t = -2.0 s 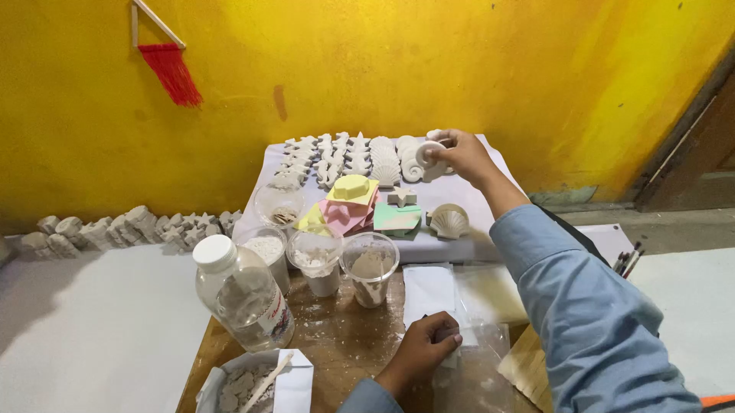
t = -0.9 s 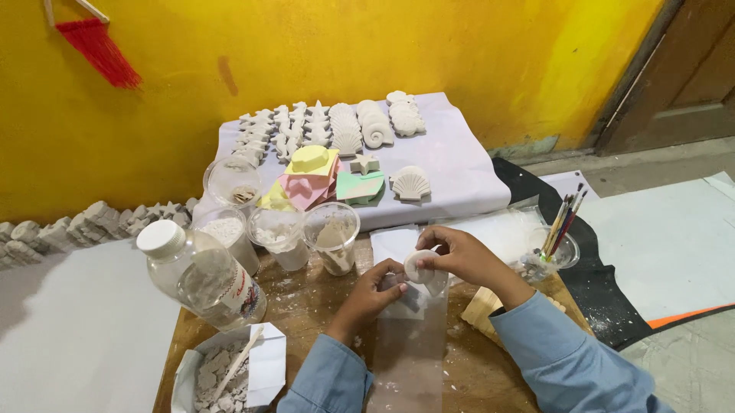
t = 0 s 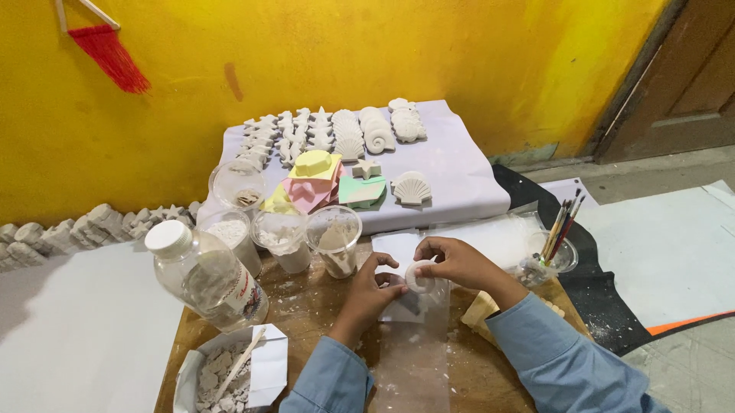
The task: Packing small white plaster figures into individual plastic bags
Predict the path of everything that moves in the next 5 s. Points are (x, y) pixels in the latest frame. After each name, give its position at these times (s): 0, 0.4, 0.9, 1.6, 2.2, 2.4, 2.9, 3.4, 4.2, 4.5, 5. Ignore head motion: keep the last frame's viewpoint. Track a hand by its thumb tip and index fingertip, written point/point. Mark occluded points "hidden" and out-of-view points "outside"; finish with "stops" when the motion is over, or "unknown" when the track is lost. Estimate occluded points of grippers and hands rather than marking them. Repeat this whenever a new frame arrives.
white plaster spiral shell: (419, 276) (418, 272) (411, 267) (416, 267) (413, 276) (411, 275) (405, 276) (411, 284) (413, 281) (415, 289) (432, 300)
clear plastic bag: (413, 344) (408, 342) (420, 344) (410, 336) (406, 338) (404, 335) (410, 335) (426, 337) (405, 321) (410, 323) (429, 332)
left hand: (408, 289)/(396, 265) (405, 278)/(390, 263) (401, 270)/(391, 253) (394, 262)/(394, 271) (410, 275)/(400, 258) (405, 271)/(395, 247) (403, 273)/(399, 256) (406, 276)/(401, 266) (404, 271)/(395, 270) (420, 294)/(412, 281) (427, 292)/(427, 291)
right hand: (416, 273)/(416, 262) (412, 268)/(411, 256) (419, 283)/(414, 245) (422, 269)/(418, 246) (424, 263)/(414, 254) (424, 273)/(417, 254) (425, 264)/(426, 264) (416, 273)/(416, 265) (417, 274)/(413, 261) (427, 262)/(425, 263) (431, 268)/(427, 265)

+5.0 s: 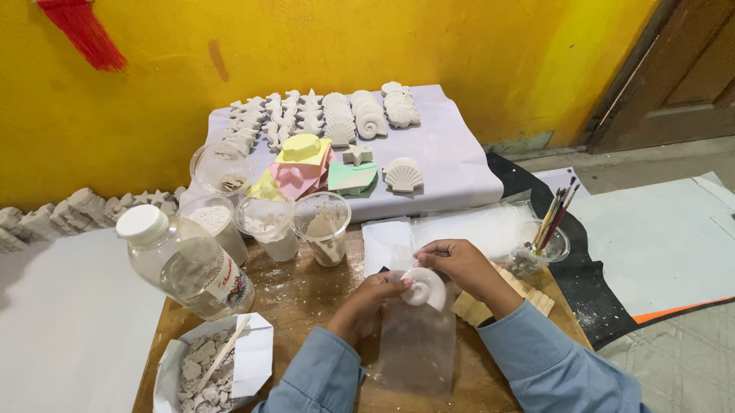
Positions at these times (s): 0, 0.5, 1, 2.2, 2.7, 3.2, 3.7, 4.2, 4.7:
white plaster spiral shell: (421, 289) (422, 304) (428, 307) (409, 270) (404, 286) (391, 277) stops
clear plastic bag: (418, 321) (425, 310) (432, 300) (444, 243) (443, 252) (430, 240) stops
left hand: (417, 281)/(417, 280) (414, 291)/(424, 294) (415, 297)/(429, 299) (378, 256)/(392, 247) (367, 255)/(391, 240) (382, 262)/(393, 246) (375, 267)/(384, 244) stops
right hand: (421, 257)/(418, 254) (422, 247)/(420, 253) (442, 228)/(438, 233) (513, 211)/(511, 210) (509, 209)/(508, 210) (490, 203)/(489, 202) (562, 229)/(535, 236) (520, 233)/(546, 272) (522, 225)/(533, 256)

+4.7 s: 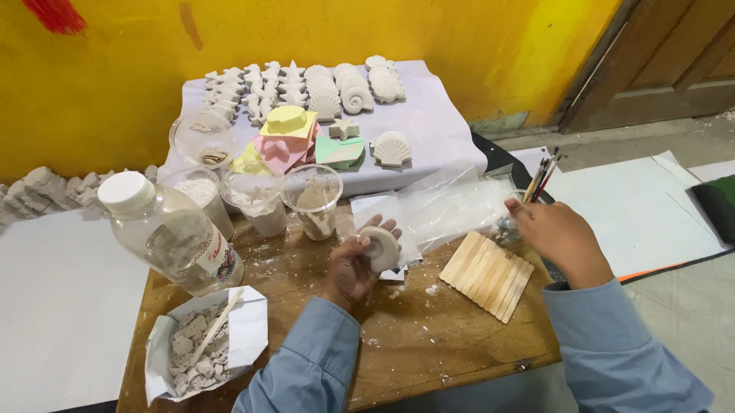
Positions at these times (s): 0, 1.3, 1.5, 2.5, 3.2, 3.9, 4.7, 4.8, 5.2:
clear plastic bag: (420, 215) (422, 218) (424, 218) (410, 224) (405, 218) (407, 208) (405, 199) stops
small blue paint tube: hidden (519, 179) (508, 175) (430, 187) (381, 216) (360, 226) (354, 225) stops
left hand: (367, 241)/(379, 217) (371, 245)/(383, 221) (372, 245)/(385, 221) (373, 244)/(391, 220) (365, 231)/(388, 219) (367, 228)/(383, 215) (357, 225)/(371, 211) stops
right hand: (511, 192)/(519, 224) (546, 174)/(549, 162) (534, 171)/(539, 160) (440, 174)/(447, 159) (420, 184)/(418, 152) (435, 160)/(424, 137) (526, 179)/(552, 176) (530, 177)/(548, 183) (540, 171)/(555, 177)

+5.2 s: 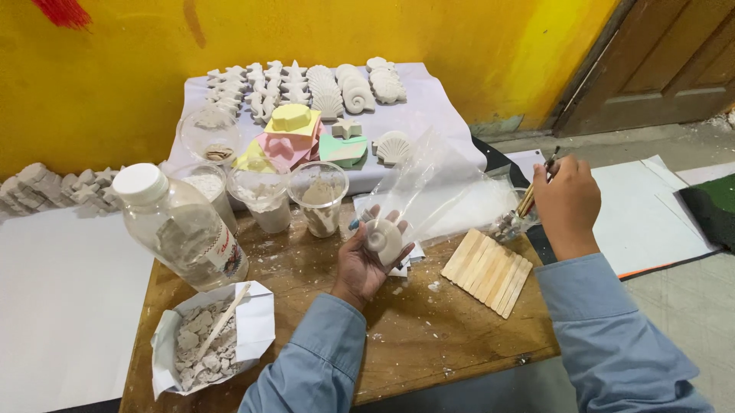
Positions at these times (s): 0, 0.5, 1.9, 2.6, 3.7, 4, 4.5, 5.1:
white plaster spiral shell: (384, 240) (383, 240) (395, 251) (408, 263) (461, 291) (456, 286) (438, 274) (413, 278)
clear plastic bag: (413, 195) (414, 195) (445, 220) (450, 235) (454, 246) (451, 262) (443, 252) (404, 246)
small blue paint tube: (359, 221) (360, 221) (377, 227) (389, 238) hidden hidden hidden hidden
thin wooden paintbrush: (535, 190) (549, 176) (459, 216) (449, 226) (440, 250) (430, 250) (414, 250) (396, 250)
left hand: (362, 221)/(377, 207) (366, 223)/(377, 208) (379, 230)/(399, 220) (399, 241)/(417, 234) (407, 266)/(434, 242) (417, 262)/(422, 247) (424, 257)/(419, 251) (381, 229)/(380, 233)
right hand: (540, 170)/(555, 176) (580, 145)/(585, 147) (495, 186)/(498, 183) (466, 203)/(464, 202) (486, 215)/(494, 180) (473, 227)/(474, 198) (466, 222)/(464, 197) (414, 254)/(404, 225)

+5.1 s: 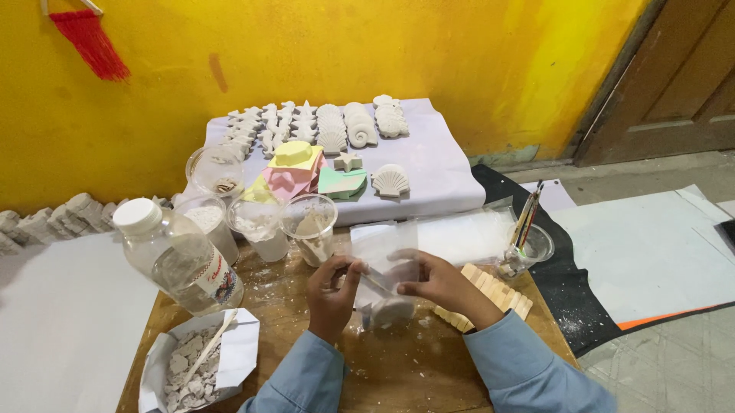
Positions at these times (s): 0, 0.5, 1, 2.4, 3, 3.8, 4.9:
thin wooden paintbrush: (378, 282) (368, 272) (375, 267) (374, 280) (378, 279) (381, 279) (385, 281)
left hand: (359, 261)/(360, 266) (390, 277)/(385, 273) (381, 269)/(385, 268) (360, 264)/(362, 265) (360, 263)/(362, 263) (361, 266)/(365, 264) (364, 271)/(363, 266)
right hand: (397, 288)/(389, 257) (396, 292)/(391, 276) (397, 269)/(395, 270) (421, 260)/(416, 260) (429, 260)/(420, 265) (422, 262)/(417, 249) (424, 258)/(425, 257)

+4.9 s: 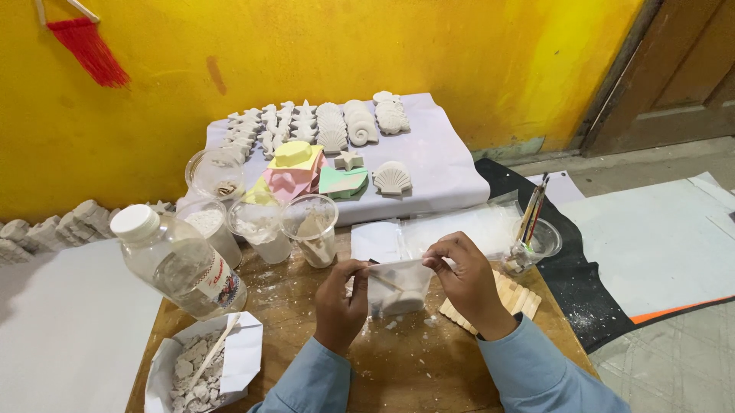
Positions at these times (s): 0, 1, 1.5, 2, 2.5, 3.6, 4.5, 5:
white plaster spiral shell: (402, 303) (393, 311) (385, 309) (378, 313) (375, 313) (391, 313) stops
clear plastic bag: (399, 288) (388, 290) (383, 286) (380, 289) (377, 295) (385, 294) (389, 296) (382, 298)
thin wooden paintbrush: (387, 282) (376, 286) (372, 288) (367, 291) (364, 293) (374, 285) (379, 287) (377, 290)
left hand: (365, 272)/(364, 267) (358, 264)/(363, 271) (358, 268)/(361, 270) (357, 270)/(358, 272) (354, 271)/(354, 276) (353, 262)/(348, 271) (369, 271)/(356, 264) (368, 271)/(357, 270)
right hand: (426, 258)/(427, 257) (410, 274)/(416, 259) (413, 263)/(406, 256) (406, 268)/(410, 265) (400, 285)/(395, 262) (407, 266)/(408, 264) (404, 269)/(400, 273) (390, 289)/(383, 268)

